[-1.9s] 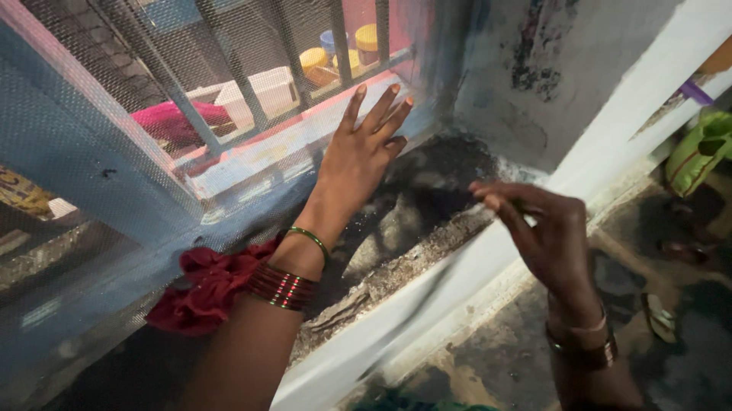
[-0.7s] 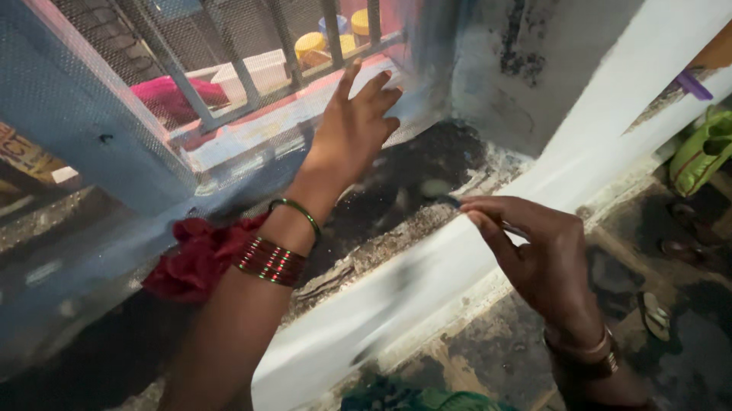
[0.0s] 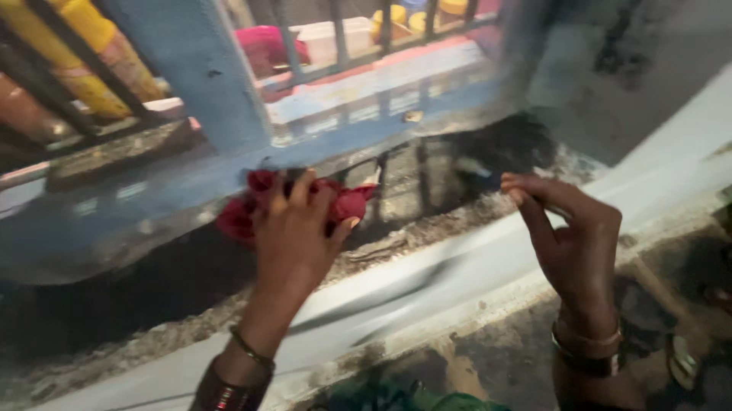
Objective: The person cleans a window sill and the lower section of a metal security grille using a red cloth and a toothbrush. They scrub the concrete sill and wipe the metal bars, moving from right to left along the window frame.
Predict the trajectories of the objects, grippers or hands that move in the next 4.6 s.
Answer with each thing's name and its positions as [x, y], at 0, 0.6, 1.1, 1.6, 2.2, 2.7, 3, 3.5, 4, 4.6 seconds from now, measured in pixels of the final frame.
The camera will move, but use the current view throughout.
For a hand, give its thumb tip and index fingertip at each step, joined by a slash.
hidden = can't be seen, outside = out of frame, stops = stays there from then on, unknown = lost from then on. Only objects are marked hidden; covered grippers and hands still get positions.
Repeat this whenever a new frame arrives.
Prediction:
red cloth: [292, 205] [103, 258] [148, 338] outside outside [22, 308] [23, 304] [18, 327] outside outside
blue-handled brush: [503, 183] [384, 231] [208, 309] [142, 309] [130, 332] [144, 325] [144, 328] [150, 334] [160, 328] [133, 359]
left hand: [349, 224]/[330, 191] [119, 260]/[65, 242] [143, 343]/[139, 315] [13, 348]/outside [63, 297]/[58, 272] outside [7, 304]/outside outside outside outside
right hand: [520, 192]/[519, 179] [415, 261]/[413, 249] [226, 325]/[217, 307] [165, 332]/[145, 322] [153, 360]/[136, 353] [162, 351]/[150, 344] [163, 353]/[151, 346] [168, 360]/[156, 356] [176, 353]/[164, 349] [147, 391]/[143, 381]

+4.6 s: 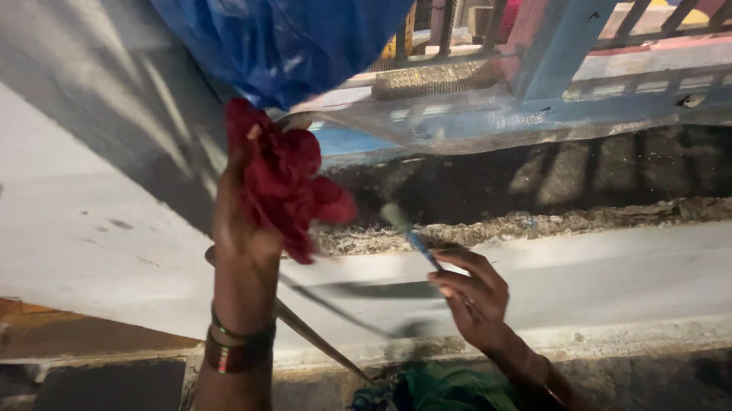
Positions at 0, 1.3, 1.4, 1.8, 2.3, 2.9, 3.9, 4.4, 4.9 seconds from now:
red cloth: [286, 183] [272, 172] [267, 177] [260, 174] [266, 169] [270, 175] [270, 179] [275, 177] [281, 178]
blue-handled brush: [430, 256] [370, 175] [410, 176] [457, 195] [418, 186] [358, 233] [480, 217] [494, 183] [439, 199]
left hand: [251, 141]/[271, 125] [247, 100]/[270, 89] [245, 99]/[267, 88] [240, 94]/[260, 74] [242, 97]/[266, 81] [248, 104]/[270, 95] [247, 103]/[271, 96] [250, 110]/[273, 111] [235, 115]/[248, 99]
right hand: [442, 284]/[436, 276] [374, 193]/[372, 190] [411, 187]/[408, 182] [457, 215]/[448, 209] [424, 198]/[413, 195] [377, 261]/[363, 256] [484, 236]/[476, 224] [503, 198]/[495, 189] [446, 226]/[439, 214]

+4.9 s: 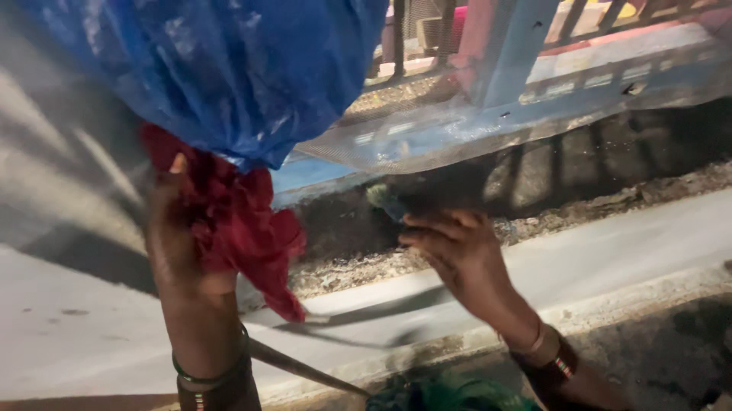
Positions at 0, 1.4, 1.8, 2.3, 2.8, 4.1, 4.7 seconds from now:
red cloth: [238, 223] [290, 255] [444, 205] [414, 157] [463, 169] [451, 167] [457, 160]
blue-handled brush: [405, 219] [554, 199] [532, 193] [524, 231] [539, 216] [522, 218] [560, 184]
left hand: [180, 166]/[193, 148] [295, 237]/[229, 216] [443, 208]/[440, 162] [470, 147]/[504, 115] [457, 179]/[478, 139] [460, 173]/[477, 145] [463, 170]/[478, 141]
right hand: [415, 245]/[407, 235] [556, 201]/[552, 198] [538, 212]/[535, 205] [537, 261]/[536, 248] [557, 246]/[551, 239] [537, 247]/[530, 237] [557, 201]/[552, 196]

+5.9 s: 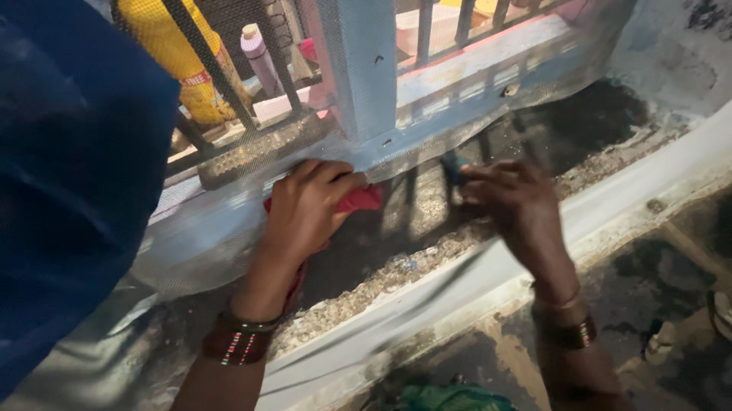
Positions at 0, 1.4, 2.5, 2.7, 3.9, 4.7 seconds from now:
red cloth: [348, 202] [324, 195] [356, 200] stops
blue-handled brush: [460, 178] [533, 146] [488, 154] [528, 137] [559, 127] [540, 161]
left hand: [355, 211]/[359, 180] [348, 193]/[371, 166] [348, 197]/[369, 176] [347, 197]/[371, 176] [340, 204]/[372, 176] [338, 205]/[371, 176]
right hand: [472, 191]/[467, 193] [550, 159]/[545, 152] [474, 156]/[476, 153] [520, 128]/[525, 126] [553, 118]/[557, 113] [537, 151]/[537, 151]

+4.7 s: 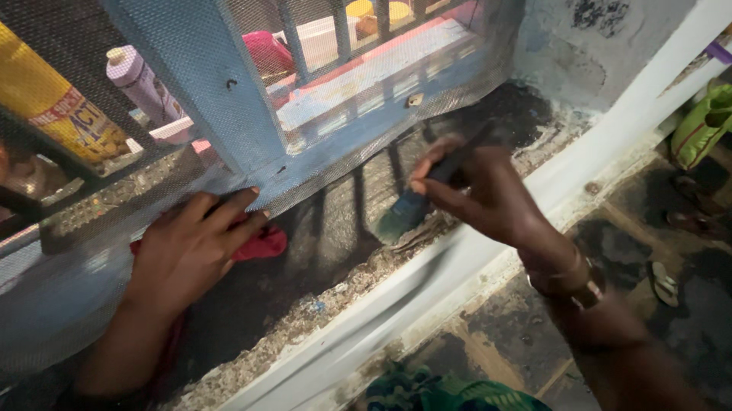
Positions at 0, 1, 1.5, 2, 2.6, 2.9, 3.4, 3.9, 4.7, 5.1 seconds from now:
blue-handled brush: [432, 183] [492, 180] [478, 198] [488, 181] [477, 171] [406, 212] [373, 214] [373, 187] [442, 132] [518, 118]
right hand: [427, 172]/[427, 172] [478, 177]/[480, 173] [464, 198]/[465, 195] [472, 177]/[477, 174] [473, 171]/[472, 166] [399, 209]/[398, 201] [375, 206]/[377, 210] [368, 189]/[371, 178] [432, 130]/[430, 125] [502, 114]/[501, 113]

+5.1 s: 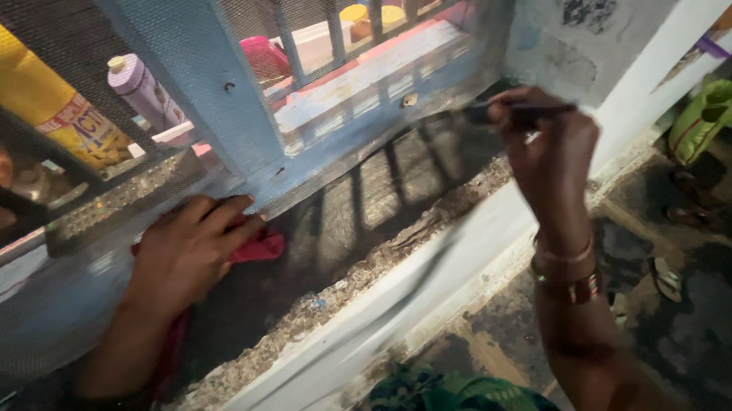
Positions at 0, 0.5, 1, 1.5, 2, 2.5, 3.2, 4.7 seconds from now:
red cloth: [252, 248] [248, 245] [248, 249] [250, 250] [311, 274] [369, 151] [365, 139] [368, 137]
blue-handled brush: [509, 113] [569, 104] [550, 123] [573, 136] [557, 139] [563, 127] [602, 97] [557, 95]
left hand: [227, 260]/[263, 217] [228, 261]/[264, 217] [226, 268]/[264, 219] [225, 270]/[264, 220] [304, 272]/[335, 240] [401, 149]/[413, 133] [415, 134]/[422, 109] [416, 135]/[426, 108]
right hand: [493, 109]/[492, 108] [553, 101]/[556, 98] [536, 118]/[540, 115] [558, 135]/[561, 126] [542, 139]/[540, 139] [557, 121]/[556, 121] [588, 96]/[592, 92] [555, 87]/[553, 89]

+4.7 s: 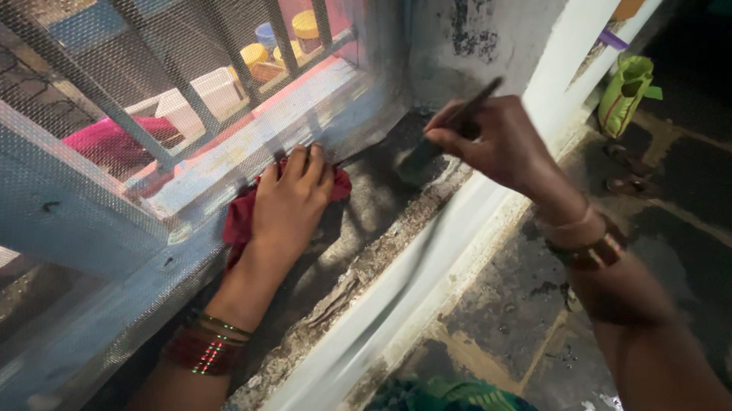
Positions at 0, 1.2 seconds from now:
blue-handled brush: [446, 131] [435, 82]
right hand: [442, 124]/[442, 124] [432, 77]/[436, 81]

